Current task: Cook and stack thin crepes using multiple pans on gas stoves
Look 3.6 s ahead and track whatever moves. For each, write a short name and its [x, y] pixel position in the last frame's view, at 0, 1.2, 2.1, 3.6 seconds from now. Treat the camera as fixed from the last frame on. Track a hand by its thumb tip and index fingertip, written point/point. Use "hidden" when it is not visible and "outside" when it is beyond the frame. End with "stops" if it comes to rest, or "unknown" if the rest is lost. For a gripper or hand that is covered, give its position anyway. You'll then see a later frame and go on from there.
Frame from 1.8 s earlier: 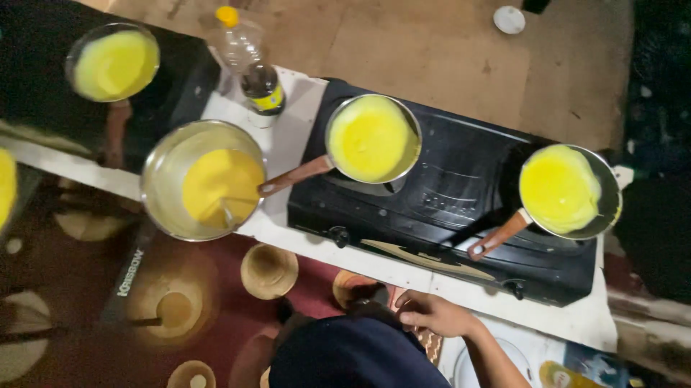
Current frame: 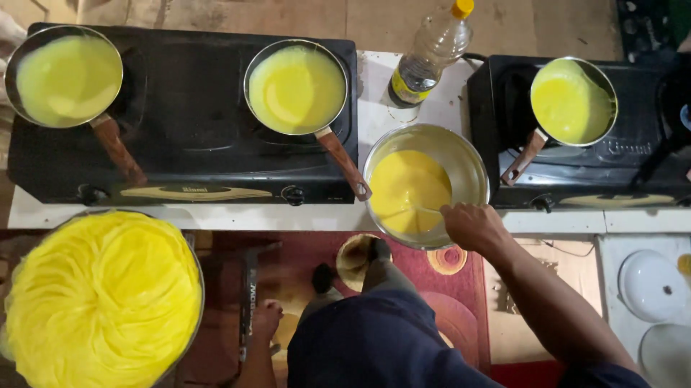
metal ladle: [428, 210] [430, 187] [423, 184] [435, 214]
left hand: [277, 305]/[282, 306] [275, 307]/[277, 318] [285, 305]/[285, 308] [272, 351]/[258, 357]
right hand: [450, 219]/[450, 216] [447, 199]/[453, 209] [446, 208]/[441, 203] [453, 215]/[450, 223]

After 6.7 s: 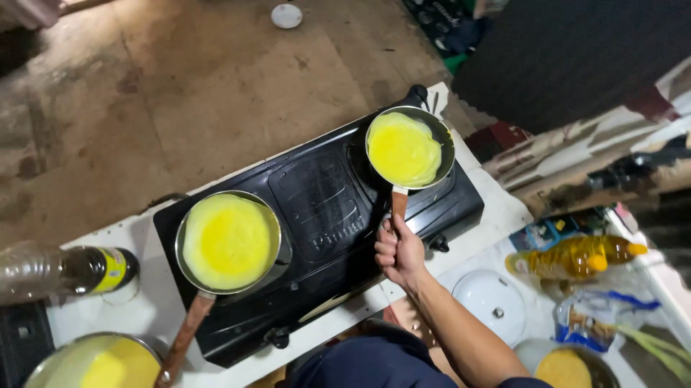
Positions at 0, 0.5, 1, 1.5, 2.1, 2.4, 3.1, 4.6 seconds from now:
frying pan with wooden handle: [409, 149] [390, 147] [286, 228] outside outside outside outside outside
thin yellow crepe: [404, 149] [385, 152] [275, 250] outside outside outside outside outside
right hand: [396, 216]/[388, 227] [410, 235]/[413, 245] [369, 315]/[387, 323] outside outside outside outside outside

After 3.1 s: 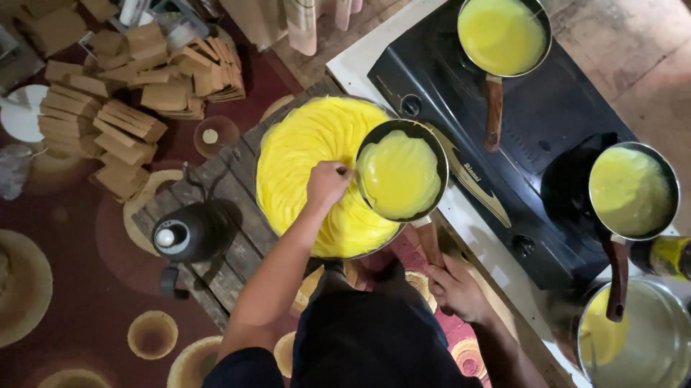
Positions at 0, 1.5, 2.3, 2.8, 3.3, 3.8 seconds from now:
frying pan with wooden handle: [402, 171] [426, 157] [459, 148] [639, 196] outside outside
metal ladle: [593, 354] [593, 354] [593, 354] [593, 354] [609, 364] [632, 355]
left hand: [353, 171]/[351, 174] [361, 186]/[364, 172] [407, 237]/[404, 221] [536, 306]/[535, 310] [609, 351]/[598, 351] [597, 330]/[584, 330]
right hand: [429, 267]/[432, 272] [438, 244]/[442, 252] [454, 262]/[461, 253] [583, 373]/[609, 386] outside/[611, 380] outside

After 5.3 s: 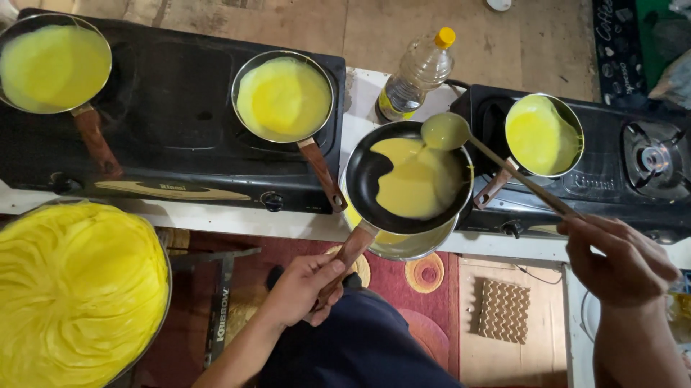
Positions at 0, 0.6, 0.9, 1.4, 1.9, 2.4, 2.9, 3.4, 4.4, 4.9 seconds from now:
frying pan with wooden handle: [409, 178] [391, 138] [387, 150] [421, 176] [393, 169] [402, 180] [376, 130] [629, 173] outside outside
metal ladle: [507, 168] [477, 186] [482, 185] [498, 194] [475, 204] [523, 202] [438, 235] [435, 232] [429, 226] [429, 226]
left hand: [343, 262]/[346, 278] [324, 226]/[313, 252] [319, 200]/[310, 240] [340, 266]/[331, 273] [334, 215]/[307, 237] [318, 259]/[318, 256] [292, 224]/[296, 224] [548, 242]/[539, 255] [661, 199]/[629, 185] [494, 289]/[477, 294]
right hand: [576, 211]/[571, 227] [562, 270]/[562, 266] [562, 259]/[564, 263] [594, 284]/[580, 263] [532, 279]/[541, 287] [556, 282]/[561, 290] [454, 266]/[457, 269] [514, 283]/[515, 258] [591, 271]/[581, 271] [525, 211]/[506, 208]

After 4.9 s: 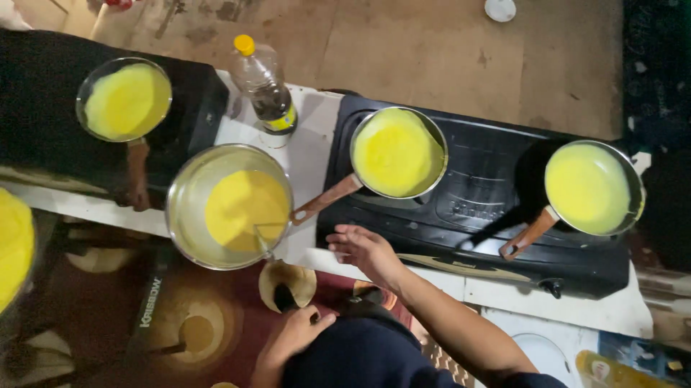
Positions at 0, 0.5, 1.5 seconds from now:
frying pan with wooden handle: [123, 99] [123, 99] [132, 87]
left hand: [331, 319]/[317, 322] [195, 352]/[194, 330] [151, 303]/[159, 308]
right hand: [349, 236]/[338, 231] [218, 235]/[217, 232] [144, 164]/[143, 170]

